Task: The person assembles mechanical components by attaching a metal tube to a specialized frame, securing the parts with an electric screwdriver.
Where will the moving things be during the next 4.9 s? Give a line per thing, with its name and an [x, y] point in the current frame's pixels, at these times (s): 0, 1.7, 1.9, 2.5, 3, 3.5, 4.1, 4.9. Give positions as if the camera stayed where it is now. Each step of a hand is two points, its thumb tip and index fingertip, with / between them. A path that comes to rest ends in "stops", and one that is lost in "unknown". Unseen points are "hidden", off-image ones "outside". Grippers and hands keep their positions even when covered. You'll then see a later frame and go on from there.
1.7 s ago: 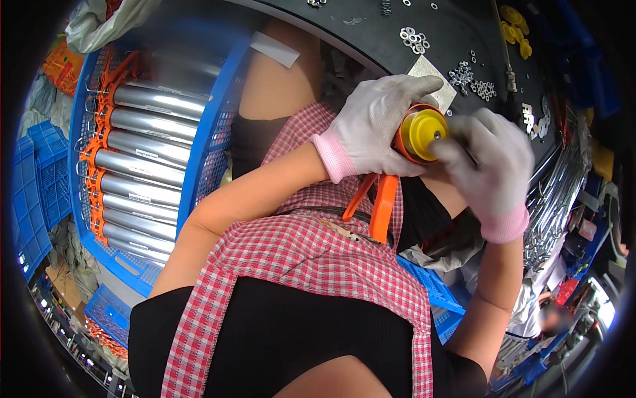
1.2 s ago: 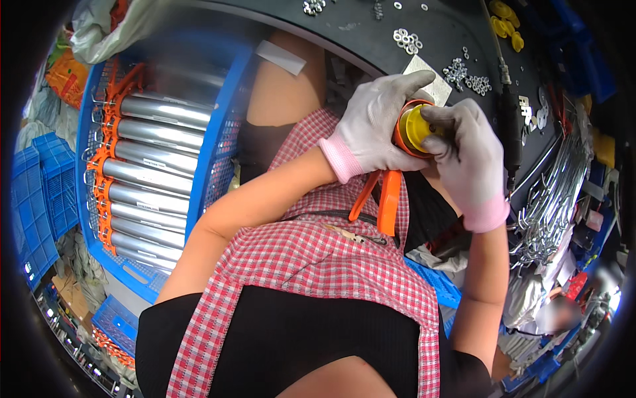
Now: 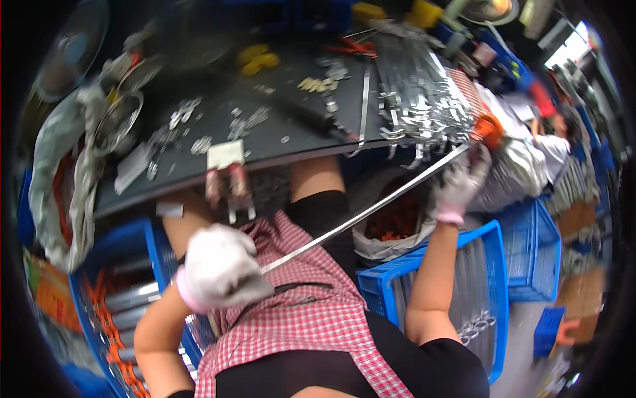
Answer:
orange caulking gun frame with rod and yellow plunger: [484, 131] [268, 197] [308, 220] [299, 263] [281, 205] [284, 220] [203, 224] [149, 281]
silver metal tube: hidden hidden [499, 362] [518, 202] [427, 155] [426, 171] [236, 134] [186, 134]
left hand: [268, 282]/[253, 267] [237, 209]/[237, 190] [264, 218]/[259, 222] [244, 258]/[246, 271] [238, 192]/[245, 210] [319, 229]/[311, 140] [208, 204]/[189, 151] [153, 258]/[124, 221]
right hand: [461, 157]/[481, 146] [454, 363]/[467, 350] [508, 362]/[514, 354] [566, 191]/[555, 178] [400, 182]/[345, 136] [354, 205]/[341, 149] [406, 209]/[413, 207] [382, 241]/[392, 241]

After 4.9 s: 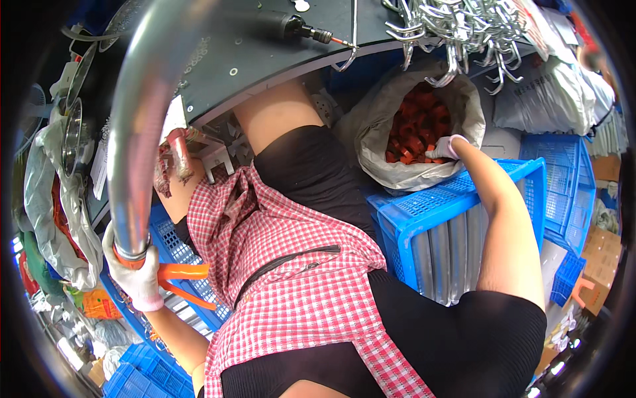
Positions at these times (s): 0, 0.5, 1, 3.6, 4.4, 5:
orange caulking gun frame with rod and yellow plunger: [147, 267] [181, 241] [175, 233] [186, 221] [189, 214] [190, 215]
silver metal tube: [141, 109] [328, 148] [298, 207] [236, 209] [209, 180] [264, 183]
orange end cap: hidden [522, 133] [552, 258] [454, 210] [469, 100] hidden
white printed label sticker: hidden hidden hidden [106, 187] [106, 187] [112, 173]
left hand: [146, 245]/[113, 224] [180, 246]/[161, 209] [171, 248]/[162, 206] [178, 249]/[175, 202] [176, 239]/[146, 212] [126, 168]/[120, 161]
right hand: [431, 159]/[444, 159] [551, 137]/[502, 103] [470, 320]/[585, 237] [401, 232]/[386, 119] [419, 131]/[373, 39] [327, 185]/[301, 149]

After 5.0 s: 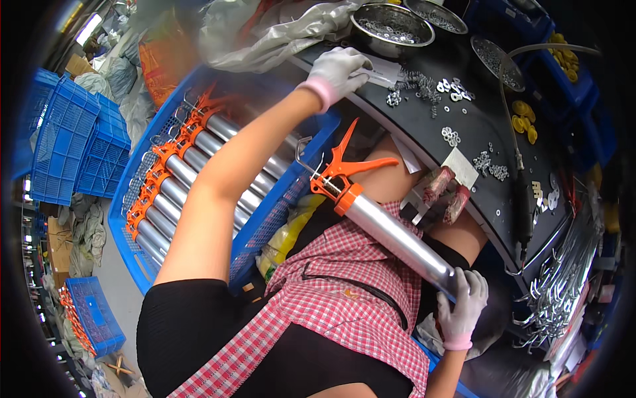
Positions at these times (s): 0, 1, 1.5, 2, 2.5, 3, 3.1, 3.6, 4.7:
orange caulking gun frame with rod and yellow plunger: [338, 177] [339, 168] [339, 168] [339, 168] [339, 168] [339, 168] [339, 168] [339, 168] [326, 165]
orange end cap: hidden [474, 297] [474, 297] [474, 297] hidden hidden hidden hidden [471, 284]
white printed label sticker: [378, 78] [422, 193] [415, 251] [402, 271] [408, 259] [416, 249] [418, 249] [455, 269] [422, 262]
white label backing strip: hidden [420, 193] [416, 253] [403, 273] [410, 261] [418, 249] [419, 247] [380, 152] hidden
left hand: [366, 83]/[369, 71] [405, 234]/[419, 250] [406, 226]/[426, 213] [398, 240]/[419, 236] [402, 254]/[419, 243] [410, 247]/[413, 241] [411, 247]/[413, 241] [353, 126]/[365, 110] [382, 261]/[407, 258]
right hand: [441, 296]/[461, 271] [449, 237]/[469, 198] [422, 253]/[468, 206] [417, 252]/[450, 220] [410, 262]/[433, 245] [413, 255]/[430, 246] [418, 254]/[430, 246] [464, 266]/[471, 265] [439, 279]/[447, 275]

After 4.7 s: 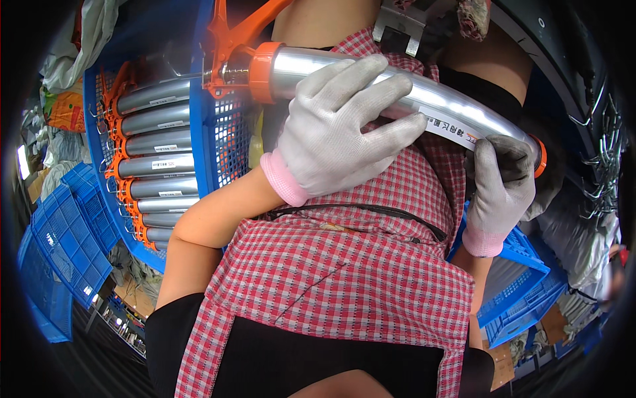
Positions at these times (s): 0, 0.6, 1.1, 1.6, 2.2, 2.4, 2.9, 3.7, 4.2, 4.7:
orange caulking gun frame with rod and yellow plunger: [232, 52] [232, 50] [233, 49] [236, 49] [208, 50] [52, 142] [55, 197] [128, 53] [137, 55] [133, 62]
silver metal tube: [417, 98] [417, 98] [417, 95] [419, 94] [366, 82] [162, 114] [118, 154] [207, 44] stops
orange end cap: [540, 157] [539, 156] [539, 155] [538, 156] [363, 281] [242, 325] [101, 341] [183, 93] [197, 73] [207, 70]
left hand: [383, 137]/[419, 125] [385, 139]/[422, 123] [382, 126]/[418, 116] [380, 123]/[419, 116] [364, 129]/[362, 112] [174, 152]/[107, 153] [66, 178]/[76, 143] [154, 35]/[154, 45] [157, 43]/[165, 50] [189, 32]/[202, 43]
right hand: [483, 142]/[492, 131] [472, 140]/[485, 133] [474, 137]/[482, 125] [468, 133]/[481, 127] [384, 124]/[381, 73] [215, 131]/[195, 72] [131, 151]/[138, 137] [241, 23]/[232, 8] [253, 50]/[241, 34] [242, 67]/[226, 48]

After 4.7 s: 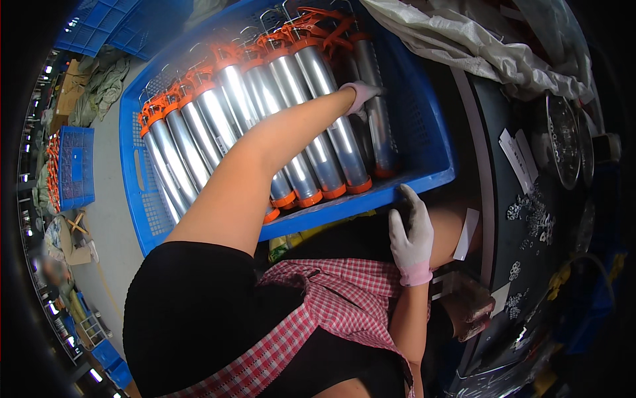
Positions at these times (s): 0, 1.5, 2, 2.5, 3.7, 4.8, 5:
bare orange caulking gun frame: hidden hidden hidden hidden [484, 322] [464, 311] [463, 307]
left hand: [388, 90]/[372, 96] [38, 132]/[34, 128] unknown

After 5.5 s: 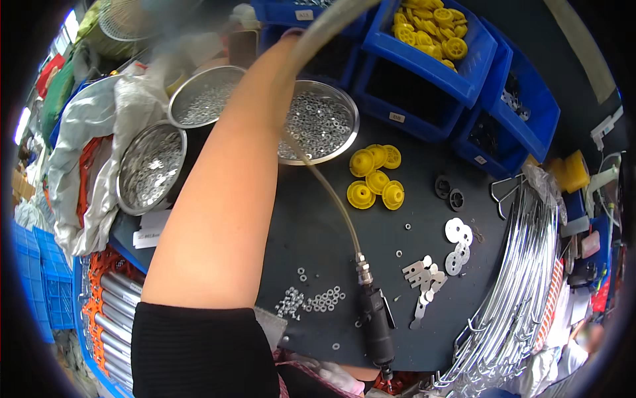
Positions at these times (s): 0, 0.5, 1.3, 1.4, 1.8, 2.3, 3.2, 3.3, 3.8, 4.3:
left hand: [324, 38]/[316, 24] [340, 60]/[340, 43] [328, 60]/[328, 36] [317, 60]/[317, 37] [314, 48]/[303, 41] [331, 66]/[326, 41] [321, 42]/[314, 32] [317, 40]/[310, 32] [313, 60]/[313, 55] [315, 52]/[315, 47]
right hand: [319, 367]/[304, 346] [314, 368]/[300, 353] [310, 361]/[298, 349] [309, 361]/[296, 350] [307, 359]/[295, 349] [303, 352]/[292, 345] [297, 350]/[287, 345] stops

